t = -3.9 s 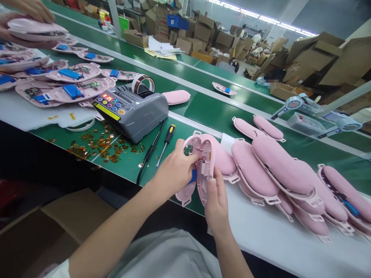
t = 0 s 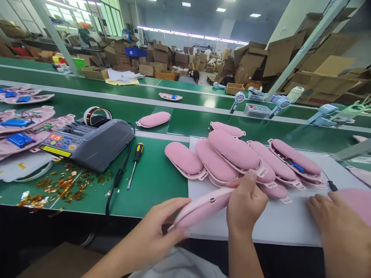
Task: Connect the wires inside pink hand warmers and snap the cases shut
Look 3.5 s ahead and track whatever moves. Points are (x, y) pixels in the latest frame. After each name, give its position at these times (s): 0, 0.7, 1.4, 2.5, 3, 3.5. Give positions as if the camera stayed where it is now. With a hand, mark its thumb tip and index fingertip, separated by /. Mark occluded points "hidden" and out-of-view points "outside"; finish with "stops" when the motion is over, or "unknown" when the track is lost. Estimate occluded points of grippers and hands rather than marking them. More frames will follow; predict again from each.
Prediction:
pink hand warmer: (203, 208) (192, 203) (187, 193) (184, 104) (191, 116) (195, 123)
pink hand warmer: (154, 120) (154, 120) (154, 120) (154, 120) (168, 117) (168, 107)
left hand: (190, 231)/(197, 198) (177, 212)/(196, 202) (174, 186)/(177, 181) (165, 94)/(176, 85) (164, 118)/(161, 115) (171, 121)/(165, 109)
right hand: (247, 173)/(226, 187) (190, 204)/(191, 203) (192, 187)/(192, 184) (185, 121)/(192, 120) unknown

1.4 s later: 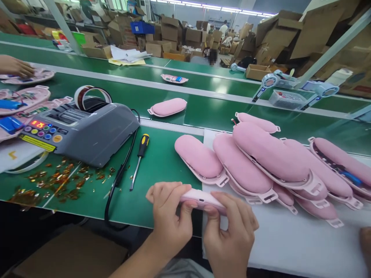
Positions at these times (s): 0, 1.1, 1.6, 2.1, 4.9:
pink hand warmer: (200, 201) (226, 53) (232, 103) (234, 119) (234, 119)
pink hand warmer: (168, 107) (168, 107) (178, 105) (181, 90) (194, 231)
right hand: (213, 204)/(212, 197) (224, 106)/(232, 105) unknown

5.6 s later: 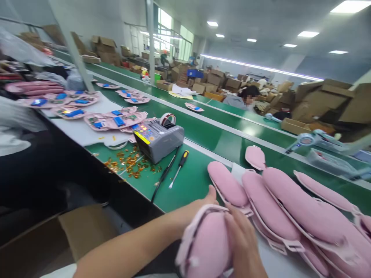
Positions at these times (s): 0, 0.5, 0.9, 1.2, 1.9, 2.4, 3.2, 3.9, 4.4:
pink hand warmer: (206, 243) (214, 227) (216, 224) (216, 223) (223, 225) (223, 224) (230, 222) (226, 214) (225, 217)
right hand: (209, 251)/(224, 215) (228, 223)/(219, 224) (241, 243)/(234, 226) (228, 224)/(223, 221) (225, 200)/(220, 203) (223, 204)/(221, 210) (236, 191)/(230, 190) (244, 180)/(237, 184) (228, 199)/(230, 208)

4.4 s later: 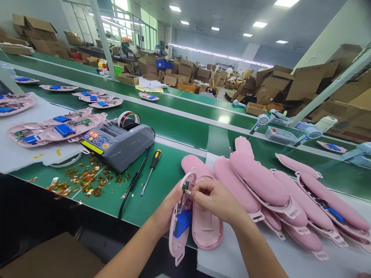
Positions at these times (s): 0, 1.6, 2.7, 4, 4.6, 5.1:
pink hand warmer: (192, 216) (194, 214) (190, 213) (188, 211) (186, 210) (182, 208)
left hand: (185, 185)/(197, 174) (188, 182)/(197, 175) (176, 198)/(191, 189) (186, 194)/(192, 195) (182, 196)/(187, 175) (179, 196)/(177, 171)
right hand: (196, 196)/(197, 205) (213, 220)/(223, 201) (209, 227)/(210, 204) (192, 222)/(199, 198) (190, 213)/(194, 193) (189, 209)/(192, 191)

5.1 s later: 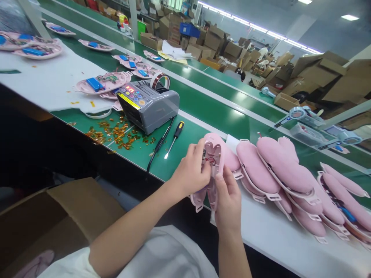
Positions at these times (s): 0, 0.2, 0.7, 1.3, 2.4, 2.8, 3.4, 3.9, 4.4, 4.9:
pink hand warmer: (209, 171) (208, 173) (210, 171) (211, 172) (222, 187) (228, 195) (221, 203) (208, 219) (225, 212) (197, 205)
left hand: (207, 161)/(207, 139) (204, 161)/(208, 139) (212, 153)/(214, 147) (223, 153)/(216, 147) unknown

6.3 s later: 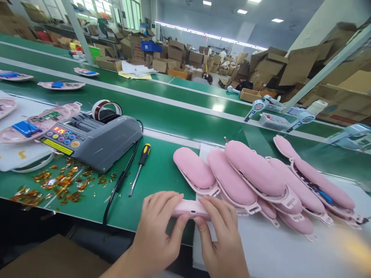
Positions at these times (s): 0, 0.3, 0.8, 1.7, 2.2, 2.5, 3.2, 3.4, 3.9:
pink hand warmer: (190, 208) (172, 195) (184, 118) (201, 125) stops
pink hand warmer: (195, 170) (195, 170) (195, 169) (177, 175) (182, 206) (184, 208) (187, 207) (189, 203) (186, 205)
left hand: (182, 213)/(185, 200) (149, 190)/(152, 181) (188, 159)/(180, 165) (177, 184)/(168, 168) (167, 182)/(187, 185) (168, 174)/(191, 182) (174, 179)/(187, 186) (182, 188)/(185, 174) (188, 196)/(186, 171)
right hand: (202, 216)/(200, 200) (194, 189)/(193, 180) (184, 110)/(189, 108) (174, 201)/(184, 168) (205, 209)/(197, 199) (211, 216)/(213, 197) (209, 208)/(204, 201) (203, 199)/(194, 203) (188, 188)/(183, 198)

